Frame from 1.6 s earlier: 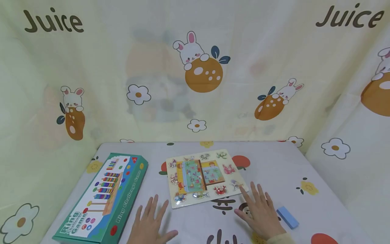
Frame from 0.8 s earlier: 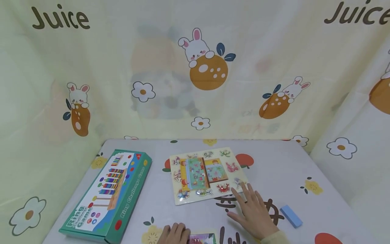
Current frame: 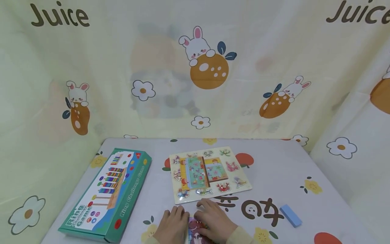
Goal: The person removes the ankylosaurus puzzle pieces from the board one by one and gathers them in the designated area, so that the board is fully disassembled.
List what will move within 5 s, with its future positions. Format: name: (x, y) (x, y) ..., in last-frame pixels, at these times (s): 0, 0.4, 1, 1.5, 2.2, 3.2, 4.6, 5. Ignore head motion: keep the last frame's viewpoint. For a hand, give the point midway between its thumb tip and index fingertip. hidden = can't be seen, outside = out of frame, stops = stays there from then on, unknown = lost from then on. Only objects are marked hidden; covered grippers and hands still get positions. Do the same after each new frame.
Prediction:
pink and maroon corner puzzle piece: (190, 222) (190, 222) (191, 222) (191, 222) (191, 222) (226, 208) (222, 208) (222, 208)
right hand: (202, 222) (201, 222) (201, 222) (199, 221) (200, 221) (229, 205) (200, 220) (199, 223)

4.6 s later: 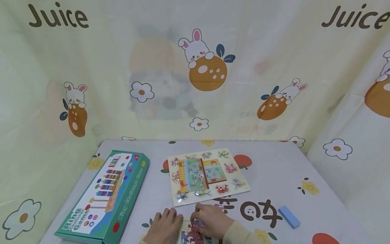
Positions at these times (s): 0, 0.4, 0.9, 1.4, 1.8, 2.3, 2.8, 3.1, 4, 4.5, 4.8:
purple and maroon edge puzzle piece: (197, 224) (194, 226) (193, 226) (194, 226) (195, 224) (197, 221) (232, 207) stops
right hand: (200, 222) (198, 225) (202, 226) (199, 226) (198, 226) (203, 221) (233, 207) (239, 208) (236, 210) stops

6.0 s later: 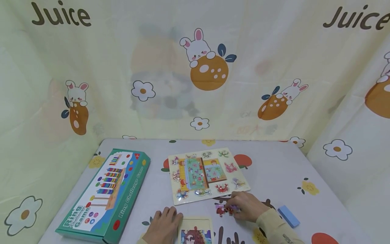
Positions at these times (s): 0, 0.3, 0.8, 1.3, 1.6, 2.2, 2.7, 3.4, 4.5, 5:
purple and green corner puzzle piece: (239, 209) (239, 208) (242, 210) (246, 211) (249, 210) hidden hidden (247, 209) stops
right hand: (234, 208) (234, 207) (239, 209) (248, 209) (250, 209) (240, 208) (231, 208) (196, 228) stops

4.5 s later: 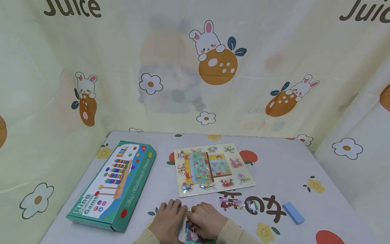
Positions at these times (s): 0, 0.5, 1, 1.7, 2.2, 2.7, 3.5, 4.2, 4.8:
blue, white and maroon puzzle piece: (190, 227) (190, 227) (190, 226) (192, 222) (220, 217) (227, 221) (226, 220) hidden hidden
right hand: (199, 223) (199, 223) (199, 224) (201, 219) (226, 213) (235, 218) (233, 218) (212, 216) (203, 223)

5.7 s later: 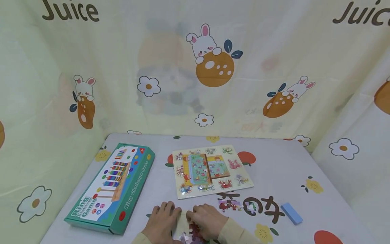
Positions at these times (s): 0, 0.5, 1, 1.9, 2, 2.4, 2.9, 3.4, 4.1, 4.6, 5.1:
maroon center puzzle piece: (194, 228) (193, 228) (194, 228) (238, 219) stops
right hand: (200, 225) (198, 228) (199, 227) (239, 217) (242, 218) (243, 219) (244, 220) (233, 220) (210, 228) stops

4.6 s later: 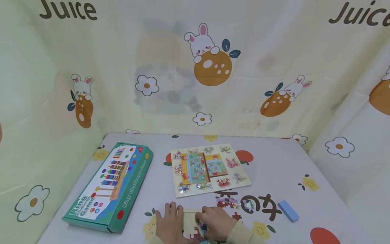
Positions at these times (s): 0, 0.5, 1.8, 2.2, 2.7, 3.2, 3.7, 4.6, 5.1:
blue and purple edge puzzle piece: (202, 228) (201, 229) (240, 218) (256, 223) (253, 220) stops
left hand: (195, 223) (195, 222) (195, 222) (195, 223) (194, 223) (186, 226) (188, 223) stops
right hand: (207, 226) (207, 226) (241, 214) (259, 218) (256, 218) (251, 217) (204, 226) (192, 229) (194, 230)

